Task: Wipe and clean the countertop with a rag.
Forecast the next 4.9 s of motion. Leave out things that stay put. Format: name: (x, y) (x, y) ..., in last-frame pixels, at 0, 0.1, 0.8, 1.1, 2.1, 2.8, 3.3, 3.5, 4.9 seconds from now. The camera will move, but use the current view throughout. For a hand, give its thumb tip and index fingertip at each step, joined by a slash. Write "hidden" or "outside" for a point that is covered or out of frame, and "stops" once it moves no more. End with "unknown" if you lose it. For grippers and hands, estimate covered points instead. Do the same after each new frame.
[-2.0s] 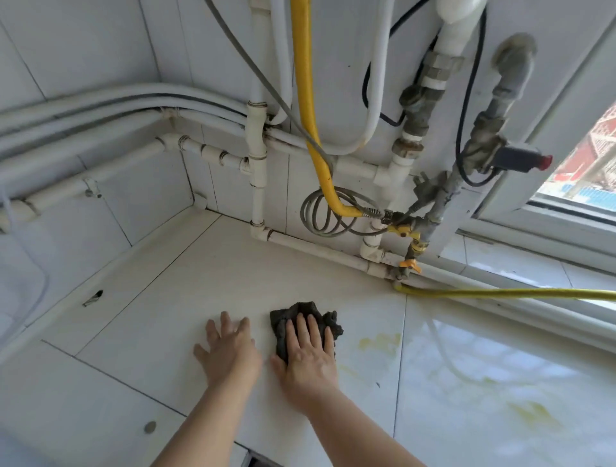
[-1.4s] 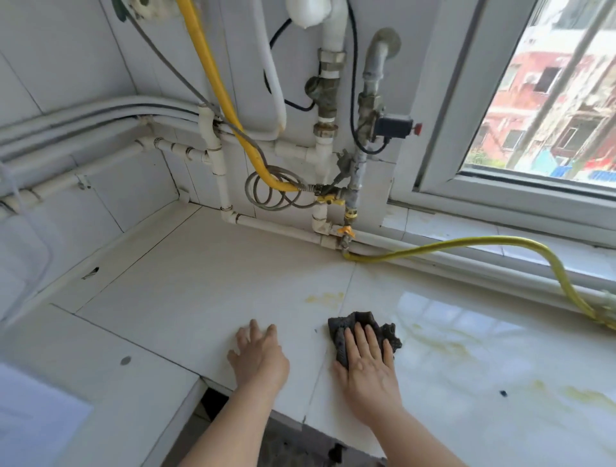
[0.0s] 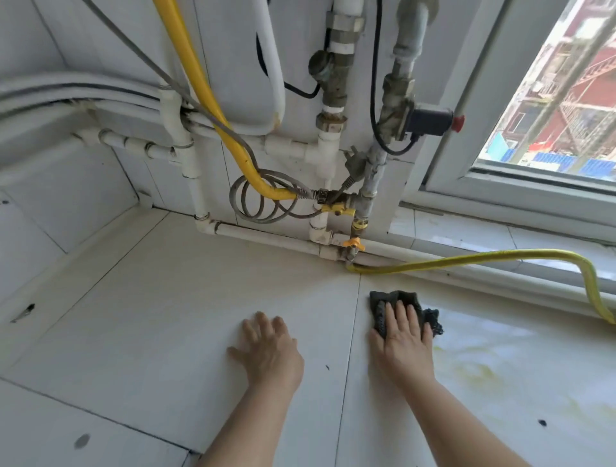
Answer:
dark gray rag: (401, 311) (410, 312) (382, 284) (453, 296) (366, 402) (428, 435) (535, 439) (489, 427) (397, 335)
left hand: (289, 336)/(275, 314) (289, 337)/(275, 314) (294, 324)/(279, 299) (293, 323)/(279, 299) (311, 347)/(304, 325) (292, 385)/(290, 355) (382, 413)/(371, 372) (381, 416)/(371, 371) (342, 361)/(331, 336)
right hand: (370, 324)/(388, 299) (380, 323)/(399, 300) (358, 298)/(366, 276) (427, 305)/(438, 285) (344, 460)/(351, 417) outside/(412, 446) outside/(511, 453) outside/(471, 448) (386, 371)/(371, 326)

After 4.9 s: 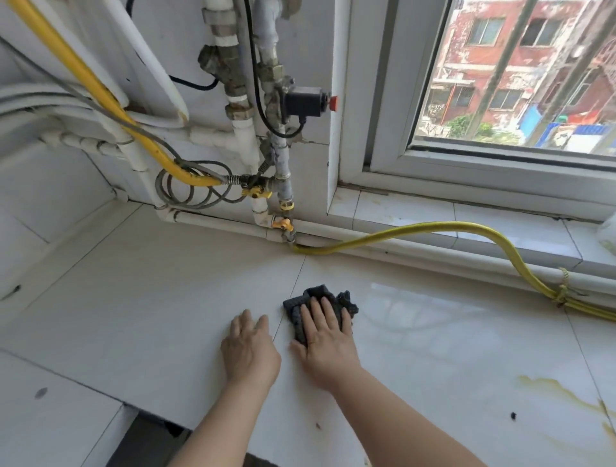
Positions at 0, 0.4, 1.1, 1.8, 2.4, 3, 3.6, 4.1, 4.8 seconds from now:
dark gray rag: (318, 308) (362, 270) (506, 328) (467, 383) outside (540, 393) (599, 398) outside outside
left hand: (266, 332)/(263, 311) (294, 324)/(288, 300) (331, 324)/(325, 299) (399, 350)/(393, 323) (477, 404)/(461, 365) (468, 399)/(468, 376) (452, 372)/(463, 373) (451, 375)/(462, 363) outside
right hand: (294, 338)/(301, 302) (339, 285)/(348, 261) (467, 329)/(490, 308) (433, 420)/(441, 396) outside (528, 434)/(501, 366) (555, 402)/(571, 376) (612, 433)/outside outside

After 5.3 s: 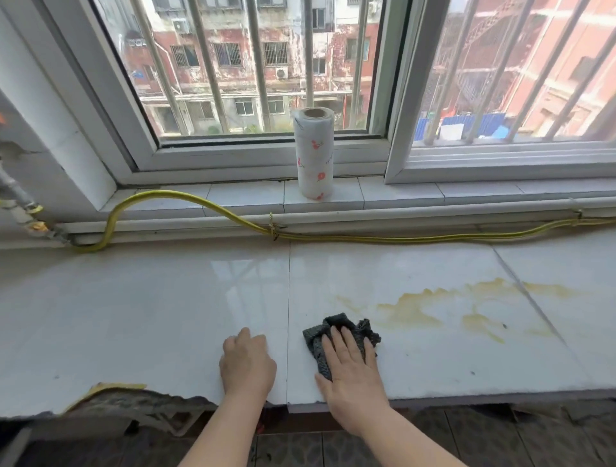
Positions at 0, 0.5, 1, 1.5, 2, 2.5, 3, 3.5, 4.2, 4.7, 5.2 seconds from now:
dark gray rag: (339, 338) (311, 290) (322, 269) (349, 256) (382, 263) (393, 255) (384, 270) (399, 255) (377, 238) (435, 258) (362, 270)
long olive-yellow gas hose: (414, 240) (414, 240) (414, 240) (414, 240) (410, 247) (416, 245) (412, 256) (425, 254) (425, 242) (414, 249) (415, 266)
left hand: (249, 352)/(262, 351) (243, 307)/(252, 302) (268, 278)/(274, 278) (322, 243)/(328, 241) (371, 230)/(377, 231) (340, 240)/(344, 231) (351, 243)/(348, 235) (360, 245)/(358, 238) (358, 238)/(357, 230) (358, 229)/(354, 224) (324, 244)/(324, 239)
right hand: (320, 376)/(331, 348) (288, 317)/(300, 306) (296, 288)/(309, 275) (330, 276)/(334, 272) (352, 283)/(351, 276) (378, 272)/(382, 265) (370, 293)/(373, 288) (384, 274)/(387, 270) (363, 246)/(358, 239) (411, 273)/(417, 275) (350, 291)/(345, 266)

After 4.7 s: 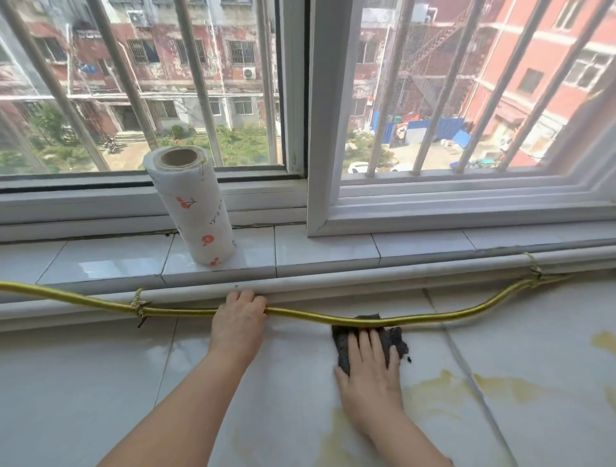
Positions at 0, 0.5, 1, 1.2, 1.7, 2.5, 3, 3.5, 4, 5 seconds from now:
dark gray rag: (369, 343) (263, 380) (220, 459) (258, 464) outside outside (433, 456) outside (591, 391) outside
long olive-yellow gas hose: (346, 322) (348, 345) stops
left hand: (267, 307)/(265, 296) (211, 339)/(217, 326) (146, 438)/(164, 415) outside/(152, 444) outside outside (385, 452)/(367, 410) (550, 411)/(532, 373) (554, 385)/(541, 354) (561, 341)/(563, 344)
right hand: (334, 374)/(348, 363) (234, 429)/(243, 369) outside outside outside outside outside/(433, 427) outside (610, 418)/(595, 377) outside

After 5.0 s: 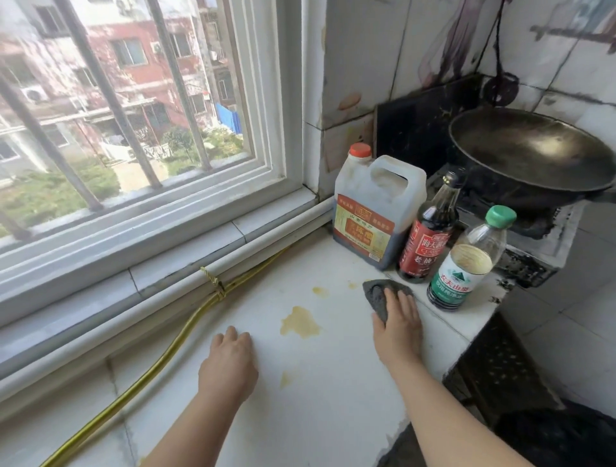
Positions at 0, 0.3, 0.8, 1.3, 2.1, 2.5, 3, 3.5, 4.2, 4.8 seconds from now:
dark gray rag: (384, 296) (328, 282) (307, 283) (268, 327) (252, 379) (155, 448) (282, 330) (287, 261) (134, 372) (148, 365)
long olive-yellow gas hose: (116, 406) (116, 406) (116, 406) (116, 406) (116, 406) outside outside outside outside outside
left hand: (240, 351)/(247, 351) (236, 351)/(244, 350) (228, 357)/(241, 344) (186, 382)/(205, 353) (65, 466)/(98, 417) outside (93, 410)/(113, 394) (137, 383)/(142, 375) (106, 355)/(106, 343) (107, 352)/(107, 338)
right hand: (376, 312)/(390, 288) (328, 295)/(332, 270) (302, 296)/(308, 268) (287, 344)/(274, 315) (257, 406)/(258, 369) outside/(157, 427) (278, 363)/(286, 331) (278, 276)/(290, 255) (142, 388)/(134, 375) (162, 396)/(152, 362)

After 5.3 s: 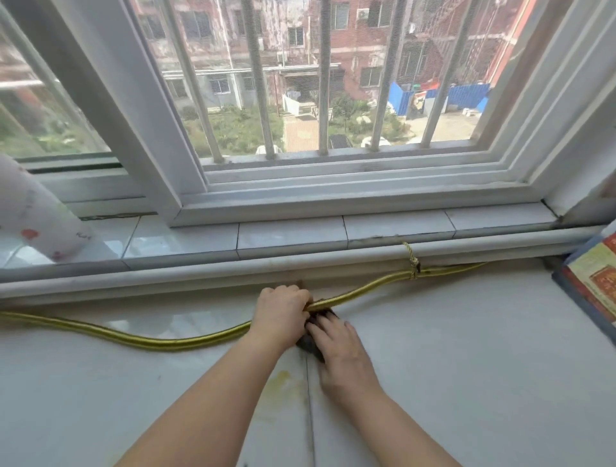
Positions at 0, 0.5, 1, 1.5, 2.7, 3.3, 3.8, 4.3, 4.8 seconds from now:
dark gray rag: (314, 337) (337, 345) (289, 378) (209, 369) (293, 415) (189, 363) (187, 359) (118, 436) (190, 390)
long olive-yellow gas hose: (207, 340) (220, 333) (206, 334) (205, 325) stops
left hand: (309, 303)/(312, 292) (224, 331)/(223, 324) (135, 356)/(156, 333) (130, 361)/(156, 319) (85, 398)/(112, 365) (55, 412)/(82, 377) outside/(29, 436) outside outside
right hand: (320, 353)/(305, 325) (343, 395)/(338, 351) (290, 397)/(299, 364) (218, 397)/(211, 354) (278, 422)/(314, 395) (192, 389)/(194, 348) (201, 386)/(192, 350) (138, 460)/(114, 421) (198, 424)/(193, 380)

